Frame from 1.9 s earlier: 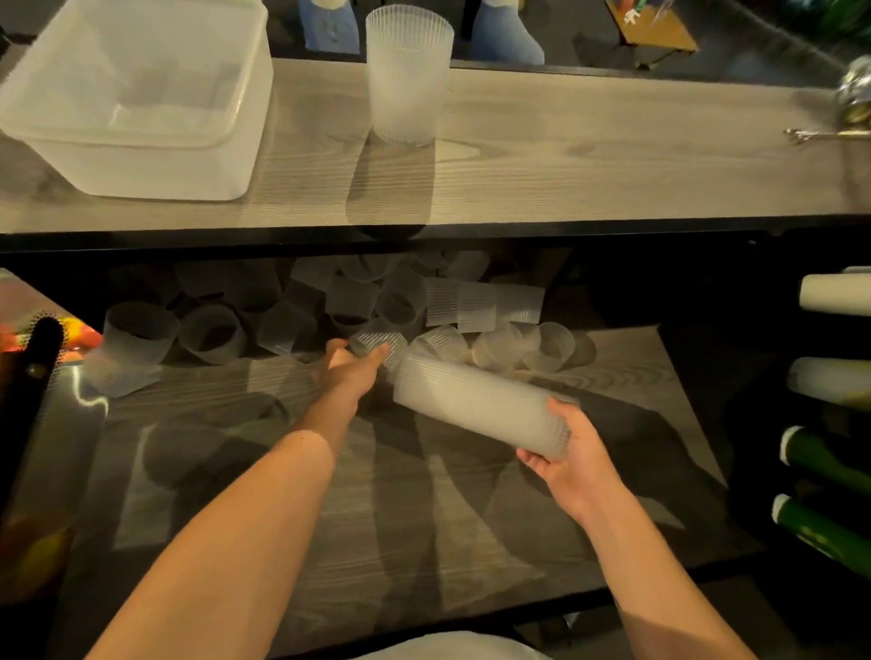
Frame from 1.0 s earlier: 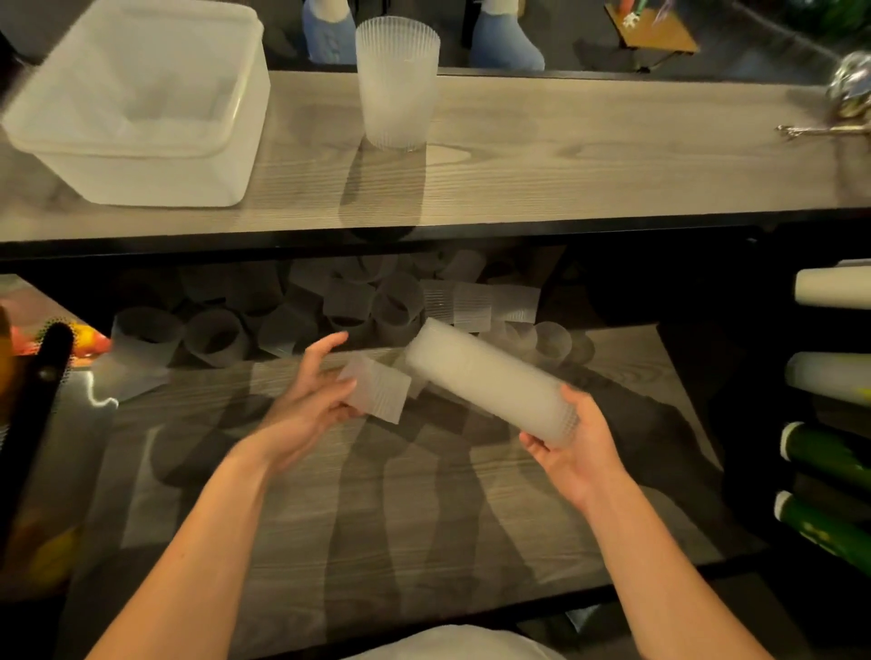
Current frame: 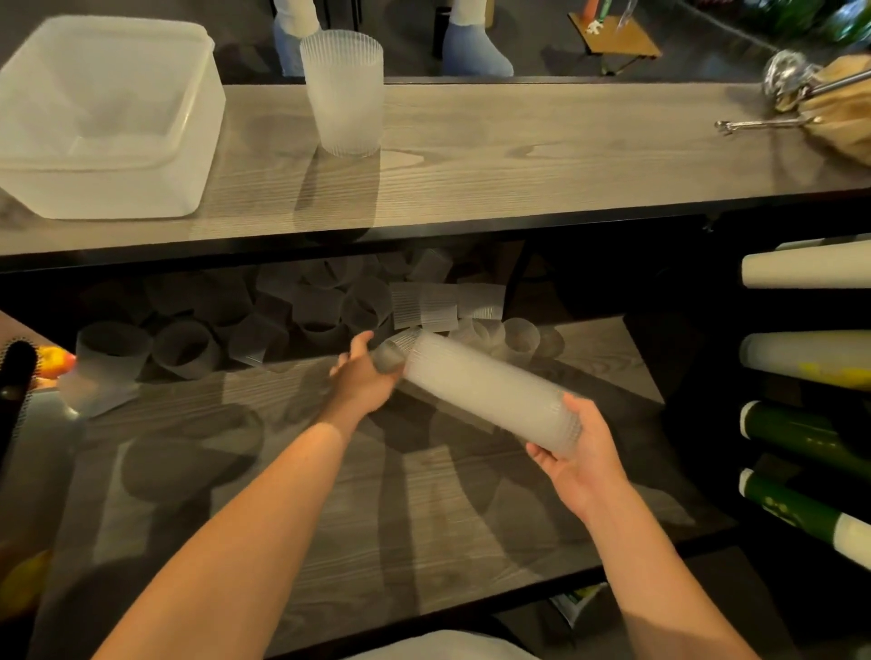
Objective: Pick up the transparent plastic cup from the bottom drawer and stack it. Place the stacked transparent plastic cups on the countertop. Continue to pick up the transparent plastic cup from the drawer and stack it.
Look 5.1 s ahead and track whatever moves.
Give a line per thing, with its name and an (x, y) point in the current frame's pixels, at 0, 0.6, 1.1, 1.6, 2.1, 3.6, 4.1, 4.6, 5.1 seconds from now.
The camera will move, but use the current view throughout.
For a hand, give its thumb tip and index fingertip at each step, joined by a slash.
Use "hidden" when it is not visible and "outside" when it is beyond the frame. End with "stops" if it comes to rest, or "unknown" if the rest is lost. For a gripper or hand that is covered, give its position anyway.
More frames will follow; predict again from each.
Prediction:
tall stack of ribbed plastic cups: (491, 392) (461, 401) (423, 395) (421, 200) outside (340, 57) stops
shorter stack of ribbed plastic cups: hidden hidden hidden hidden hidden hidden hidden (415, 342) (455, 381)
clear ribbed plastic cup: (393, 354) (356, 388) hidden hidden hidden hidden hidden hidden hidden
clear ribbed plastic cup: (408, 348) (408, 348) (408, 348) (408, 348) (408, 348) (406, 344) (410, 359) (387, 385) hidden
left hand: (404, 360)/(372, 336) (332, 364)/(332, 363) (321, 376)/(357, 346) (339, 248)/(363, 223) (328, 88)/outside (419, 349)/(399, 319) (421, 380)/(420, 346) (363, 376)/(366, 352) (393, 368)/(365, 339)
right hand: (555, 397)/(547, 398) (519, 391)/(511, 390) (499, 369)/(488, 367) (403, 202)/(480, 133) outside (428, 293)/(433, 290) (436, 358)/(442, 356) (396, 341)/(426, 327) (461, 353)/(460, 359)

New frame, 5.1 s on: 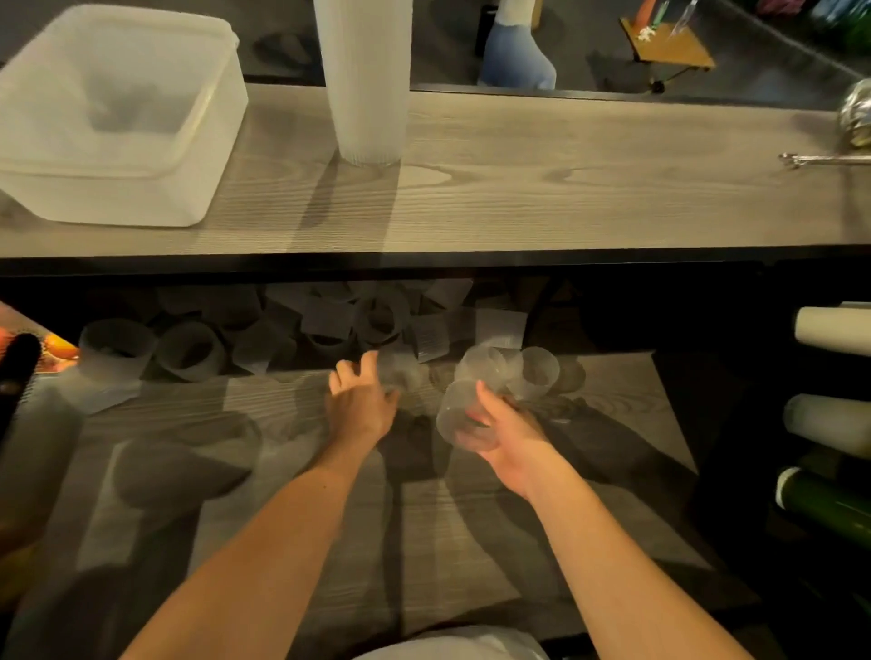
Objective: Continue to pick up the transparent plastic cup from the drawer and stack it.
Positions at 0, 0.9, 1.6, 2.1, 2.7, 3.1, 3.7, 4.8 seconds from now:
shorter stack of ribbed plastic cups: (463, 414) (505, 405) (552, 416) (548, 410) (546, 418) (545, 414) (537, 416) (485, 419)
clear ribbed plastic cup: (397, 370) (468, 408) hidden hidden hidden hidden hidden hidden
clear ribbed plastic cup: (483, 369) (483, 369) (497, 367) (511, 389) hidden hidden hidden hidden
clear ribbed plastic cup: hidden hidden hidden (479, 372) (463, 380) (515, 388) hidden hidden
left hand: (399, 390)/(373, 357) (461, 411)/(458, 431) (517, 375)/(467, 341) (505, 387)/(493, 373) (464, 399)/(456, 403) (512, 366)/(504, 356) (521, 384)/(525, 362) (472, 408)/(468, 387)
right hand: (473, 385)/(470, 389) (500, 392)/(499, 378) (548, 408)/(570, 391) (542, 398)/(546, 394) (549, 399)/(547, 394) (549, 392)/(542, 389) (533, 393)/(536, 393) (489, 395)/(482, 397)

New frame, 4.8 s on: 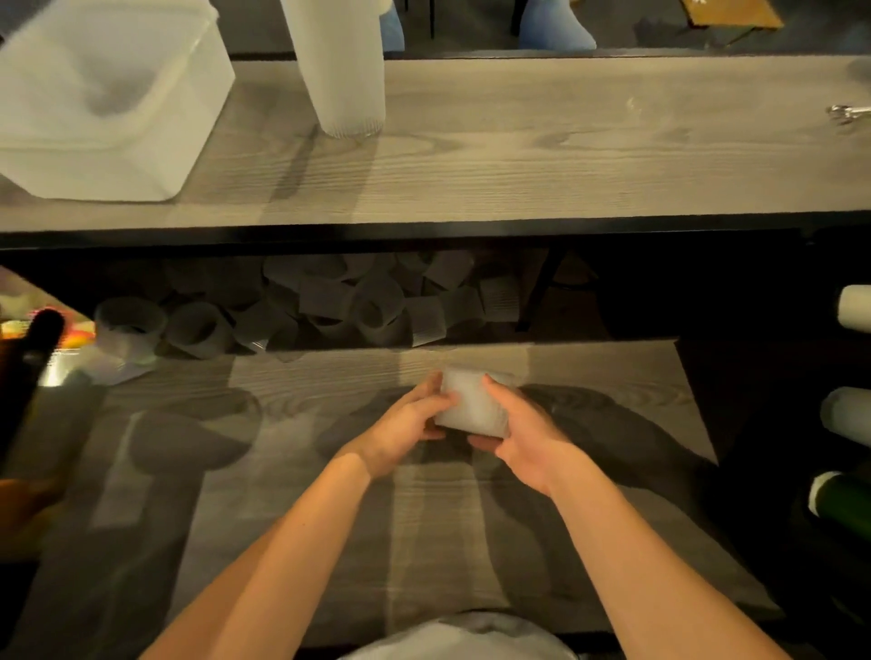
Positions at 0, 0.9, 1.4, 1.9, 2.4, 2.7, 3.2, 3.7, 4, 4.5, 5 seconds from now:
shorter stack of ribbed plastic cups: (475, 403) (432, 375) (407, 368) (408, 343) (370, 362) (343, 379) (355, 368) (336, 382) (416, 363) (481, 381) (439, 368)
clear ribbed plastic cup: (380, 312) (381, 357) hidden hidden hidden hidden hidden hidden hidden hidden hidden
clear ribbed plastic cup: hidden hidden hidden (333, 306) (286, 362) (300, 382) (301, 411) hidden hidden hidden hidden
clear ribbed plastic cup: hidden hidden hidden hidden hidden hidden hidden hidden hidden (419, 318) (368, 338)
left hand: (458, 391)/(460, 370) (376, 355)/(370, 319) (338, 309)/(320, 330) (309, 303)/(317, 319) (266, 356)/(291, 340) (289, 350)/(283, 356) (271, 355)/(285, 352) (279, 366)/(296, 357) (336, 361)/(343, 328) (457, 398)/(450, 352) (378, 356)/(371, 363)
right hand: (479, 378)/(476, 381) (431, 349)/(440, 353) (401, 348)/(420, 346) (404, 322)/(419, 327) (367, 338)/(386, 340) (335, 353)/(359, 353) (341, 354)/(399, 345) (341, 361)/(350, 366) (416, 345)/(445, 351) (494, 362)/(486, 370) (449, 352)/(445, 353)

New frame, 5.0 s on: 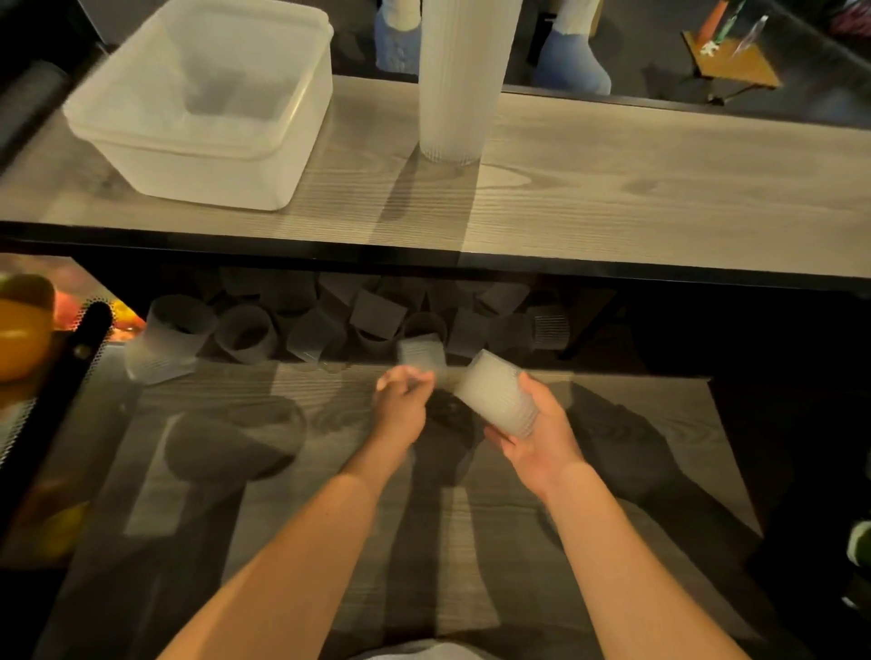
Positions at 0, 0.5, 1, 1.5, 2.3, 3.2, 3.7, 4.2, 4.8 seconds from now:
shorter stack of ribbed plastic cups: (498, 393) (458, 401) (486, 394) (478, 396) (522, 397) (533, 387) (559, 390) (565, 398) (559, 402)
clear ribbed plastic cup: (423, 328) (423, 328) (428, 367) (432, 356) hidden hidden hidden hidden hidden
clear ribbed plastic cup: (470, 333) (470, 333) (470, 333) (470, 333) (459, 342) (488, 364) hidden hidden hidden
clear ribbed plastic cup: (547, 327) (547, 327) (547, 327) (547, 327) (547, 327) (547, 327) (547, 327) (503, 355) (501, 359)
left hand: (435, 376)/(426, 382) (432, 390)/(436, 349) (440, 388)/(423, 353) (447, 377)/(414, 340) (470, 334)/(452, 344) (472, 348)/(474, 341) (517, 345)/(515, 322) (528, 363)/(509, 372) (495, 347)/(501, 353)
right hand: (513, 379)/(502, 378) (470, 381)/(461, 384) (504, 375)/(504, 382) (491, 379)/(494, 387) (543, 381)/(546, 394) (558, 373)/(543, 379) (583, 374)/(576, 388) (590, 384)/(582, 400) (589, 390)/(558, 397)

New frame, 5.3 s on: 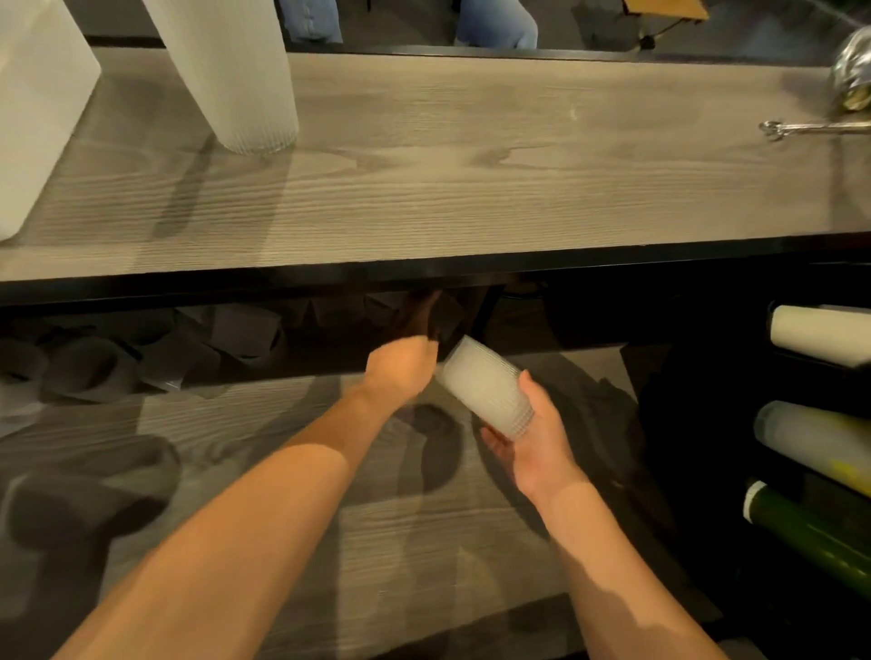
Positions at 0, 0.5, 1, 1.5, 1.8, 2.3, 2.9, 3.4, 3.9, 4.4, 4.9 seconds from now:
shorter stack of ribbed plastic cups: (486, 386) (473, 390) (407, 395) (258, 464) (246, 447) (261, 425) (190, 432) (198, 421) (199, 431) (127, 461) (179, 436)
clear ribbed plastic cup: (444, 321) (415, 334) (323, 405) (188, 479) hidden hidden hidden hidden hidden hidden hidden
clear ribbed plastic cup: (178, 362) (178, 362) (178, 362) (178, 362) (178, 362) (169, 397) hidden hidden hidden hidden hidden
clear ribbed plastic cup: (91, 370) (91, 370) (91, 370) (91, 370) (91, 370) (91, 370) (91, 370) (118, 423) (116, 446) (78, 480) hidden
clear ribbed plastic cup: (16, 384) (16, 384) (16, 384) (16, 384) (16, 384) (16, 384) (16, 384) (16, 384) (16, 384) (16, 384) (33, 421)
left hand: (435, 331)/(437, 294) (412, 337)/(402, 348) (334, 425)/(315, 385) (209, 447)/(212, 411) (166, 406)/(184, 386) (174, 414)/(143, 392) (117, 422)/(153, 411) (134, 452)/(100, 419) (102, 477)/(71, 404) (83, 486)/(75, 432) (65, 436)/(40, 389)
right hand: (515, 376)/(504, 380) (498, 378)/(491, 385) (428, 389)/(437, 387) (270, 436)/(295, 422) (255, 426)/(303, 410) (274, 411)/(314, 405) (209, 410)/(218, 418) (219, 406)/(245, 402) (222, 410)/(238, 414) (155, 419)/(188, 412) (211, 419)/(225, 415)

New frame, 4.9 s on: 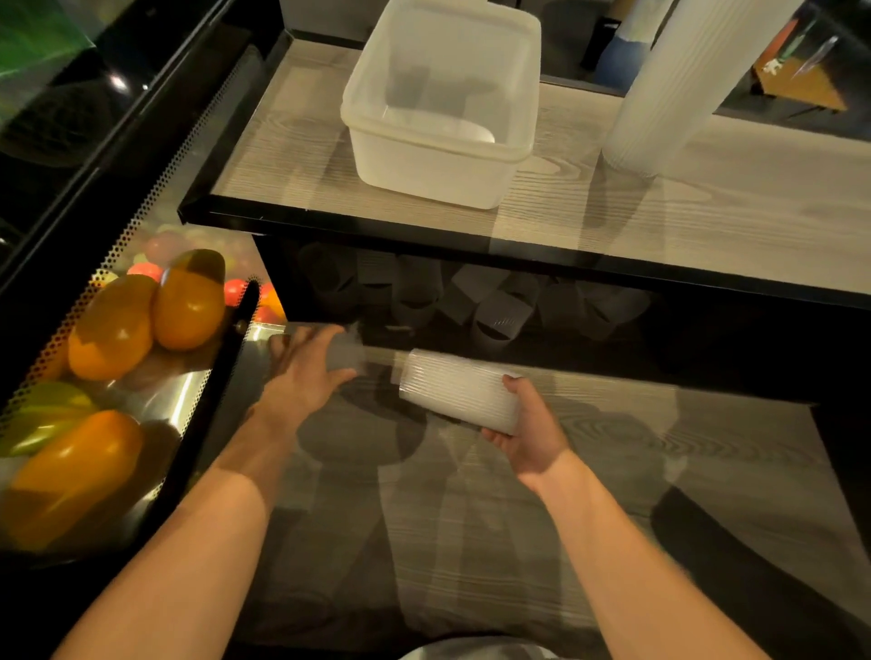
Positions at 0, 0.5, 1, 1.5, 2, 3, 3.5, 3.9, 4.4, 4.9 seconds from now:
shorter stack of ribbed plastic cups: (460, 391) (453, 406) (474, 390) (484, 377) (483, 393) (552, 408) (559, 405) (554, 408) (548, 404) (523, 412)
clear ribbed plastic cup: (327, 352) (400, 405) hidden hidden hidden hidden hidden hidden hidden hidden
clear ribbed plastic cup: (418, 279) (418, 279) (418, 279) (419, 300) (406, 366) hidden hidden hidden hidden hidden
clear ribbed plastic cup: (504, 314) (504, 314) (504, 314) (504, 314) (504, 314) (512, 316) (486, 336) (467, 363) hidden hidden
left hand: (354, 370)/(339, 328) (418, 390)/(415, 365) (424, 328)/(438, 335) (408, 314)/(391, 325) (388, 354)/(385, 340) (521, 333)/(498, 334) (488, 342)/(488, 351) (470, 370)/(474, 336) (469, 413)/(458, 334) (463, 353)/(477, 341)
right hand: (498, 381)/(495, 381) (494, 386)/(486, 391) (511, 379)/(515, 381) (526, 372)/(527, 375) (530, 391)/(526, 393) (591, 409)/(606, 408) (606, 412)/(606, 418) (598, 410)/(594, 412) (594, 405)/(590, 402) (566, 406)/(562, 400)

